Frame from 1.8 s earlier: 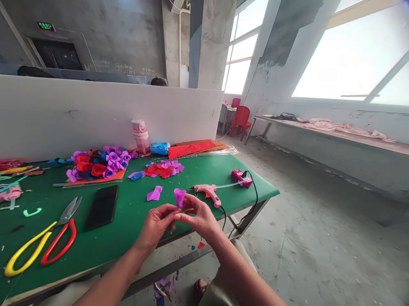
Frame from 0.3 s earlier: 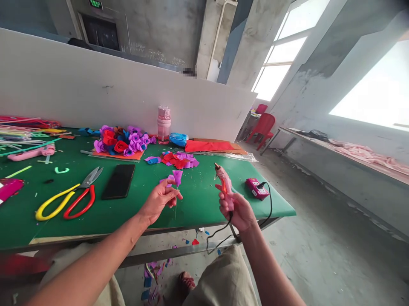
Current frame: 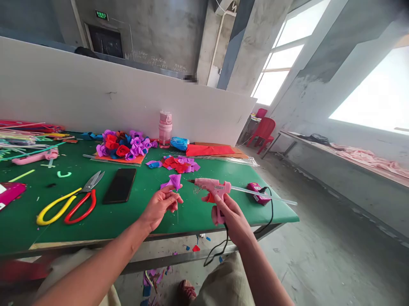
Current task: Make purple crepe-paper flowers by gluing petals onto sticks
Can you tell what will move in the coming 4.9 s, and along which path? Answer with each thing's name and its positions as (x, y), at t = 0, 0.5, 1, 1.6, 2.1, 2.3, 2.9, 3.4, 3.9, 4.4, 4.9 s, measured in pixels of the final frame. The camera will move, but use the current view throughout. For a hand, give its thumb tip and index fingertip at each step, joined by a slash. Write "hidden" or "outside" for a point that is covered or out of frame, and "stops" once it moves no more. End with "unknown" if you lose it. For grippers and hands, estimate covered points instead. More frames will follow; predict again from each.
pink hot glue gun: (213, 189) (205, 190) (203, 190) (204, 190) (204, 191) (204, 192) (204, 192) (205, 192) (204, 193) stops
right hand: (216, 195)/(207, 199) (205, 200)/(201, 196) (205, 202)/(201, 198) (206, 203)/(202, 193) (206, 203)/(204, 191) (207, 204)/(204, 191) (208, 204)/(204, 193) (208, 204)/(204, 199) (206, 205)/(202, 201) (205, 206)/(201, 200) (206, 206)/(202, 198)

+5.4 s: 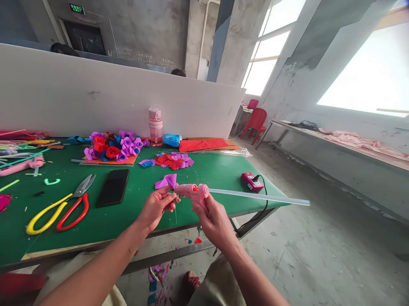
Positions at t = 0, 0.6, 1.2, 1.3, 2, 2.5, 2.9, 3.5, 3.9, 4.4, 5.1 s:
pink hot glue gun: (194, 192) (197, 189) (197, 189) (200, 190) (196, 190) (196, 191) (200, 189) (197, 190) (200, 190) (211, 187) (211, 193)
purple paper flower on a stick: (171, 181) (170, 181) (169, 181) (169, 180) (170, 181) (170, 181) (170, 182) (170, 181) (169, 181) (163, 182) (133, 222)
left hand: (178, 195)/(178, 189) (176, 194)/(176, 188) (175, 193)/(175, 188) (174, 193)/(175, 188) (176, 195)/(177, 188) (177, 194)/(177, 186) (176, 194)/(176, 187) (176, 194)/(177, 188) (174, 194)/(176, 186) (169, 195)/(166, 196) (138, 244)/(138, 240)
right hand: (198, 203)/(194, 200) (200, 201)/(196, 198) (200, 201)/(197, 199) (202, 200)/(199, 199) (198, 201)/(195, 201) (197, 203)/(194, 205) (201, 199)/(197, 203) (199, 200)/(196, 205) (201, 197)/(199, 200) (213, 186)/(217, 195) (160, 240)/(158, 241)

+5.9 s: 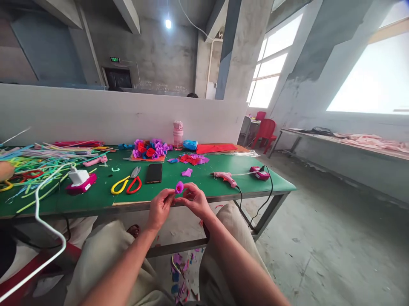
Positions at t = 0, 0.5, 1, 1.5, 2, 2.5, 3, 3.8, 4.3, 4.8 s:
purple paper flower on a stick: (180, 188) (187, 189) (186, 186) (186, 181) (187, 182) stops
left hand: (176, 194)/(177, 195) (183, 195)/(185, 195) (183, 193)/(184, 194) (187, 192)/(186, 194) (188, 193)/(187, 196) (190, 195)/(189, 196) (190, 196)/(189, 198) (190, 195)/(187, 198) (190, 195)/(188, 196) (187, 193)/(186, 194)
right hand: (176, 200)/(178, 189) (182, 195)/(181, 191) (181, 197)/(182, 186) (186, 192)/(183, 190) (187, 190)/(184, 190) (189, 192)/(188, 190) (193, 191)/(190, 184) (190, 190)/(188, 192) (195, 184)/(192, 191) (189, 193)/(189, 188)

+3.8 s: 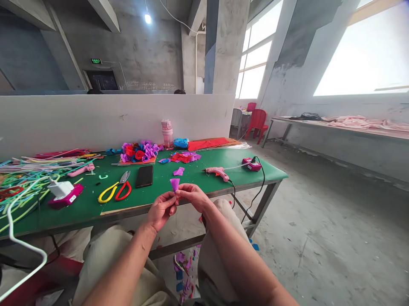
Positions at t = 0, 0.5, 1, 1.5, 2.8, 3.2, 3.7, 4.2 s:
purple paper flower on a stick: (175, 184) (174, 184) (173, 186) (177, 186) (175, 188) (176, 188) (167, 173) (163, 161)
left hand: (178, 196)/(176, 199) (178, 197)/(176, 198) (176, 195)/(175, 196) (180, 196)/(179, 197) (174, 194)/(176, 194) (175, 195)/(175, 194) (171, 181)/(170, 184) (162, 169)/(163, 172)
right hand: (177, 192)/(176, 194) (182, 184)/(181, 192) (177, 194)/(177, 189) (177, 195)/(177, 192) (177, 195)/(174, 192) (177, 196)/(176, 190) (187, 177)/(184, 186) (178, 174)/(179, 173)

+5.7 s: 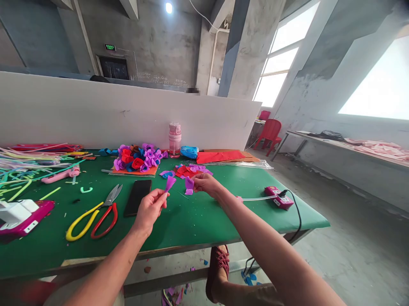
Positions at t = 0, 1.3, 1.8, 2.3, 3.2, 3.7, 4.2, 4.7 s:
purple paper flower on a stick: (170, 184) (169, 180) (179, 187) (178, 188) (179, 189) (179, 189) (179, 191) (172, 184)
purple crepe-paper petal: (189, 184) (197, 203) (199, 201) (189, 204) (187, 204) (188, 203) (190, 205) (189, 192)
left hand: (169, 193)/(168, 198) (180, 191)/(175, 191) (188, 201)/(185, 204) (186, 202)/(184, 206) (183, 204)/(181, 209) (184, 203)/(182, 208) (184, 203)/(182, 209) (181, 203)/(177, 192)
right hand: (187, 179)/(190, 184) (197, 198)/(198, 204) (200, 199)/(197, 202) (192, 200)/(190, 205) (192, 202)/(191, 207) (194, 201)/(190, 205) (192, 209)/(193, 209) (189, 196)/(190, 196)

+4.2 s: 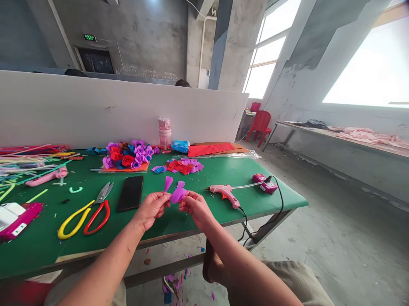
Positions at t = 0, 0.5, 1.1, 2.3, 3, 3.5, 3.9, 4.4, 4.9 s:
purple paper flower on a stick: (168, 184) (162, 177) (173, 186) (183, 197) stops
purple crepe-paper petal: (178, 195) (179, 184) (186, 202) (186, 191) (178, 207) stops
scissors with red and yellow handles: (90, 211) (90, 211) (90, 211) (79, 216) (140, 272) (140, 274) (139, 273) (141, 274) (143, 272)
left hand: (174, 194)/(172, 201) (171, 194)/(168, 185) (164, 201)/(169, 192) (88, 213)/(84, 199) (148, 290)/(165, 255) (147, 294)/(164, 252) (147, 293)/(163, 255) (150, 292)/(164, 252) (153, 289)/(170, 257)
right hand: (181, 199)/(183, 200) (179, 188)/(180, 188) (189, 198)/(186, 202) (186, 193)/(189, 196) (179, 202)/(182, 202) stops

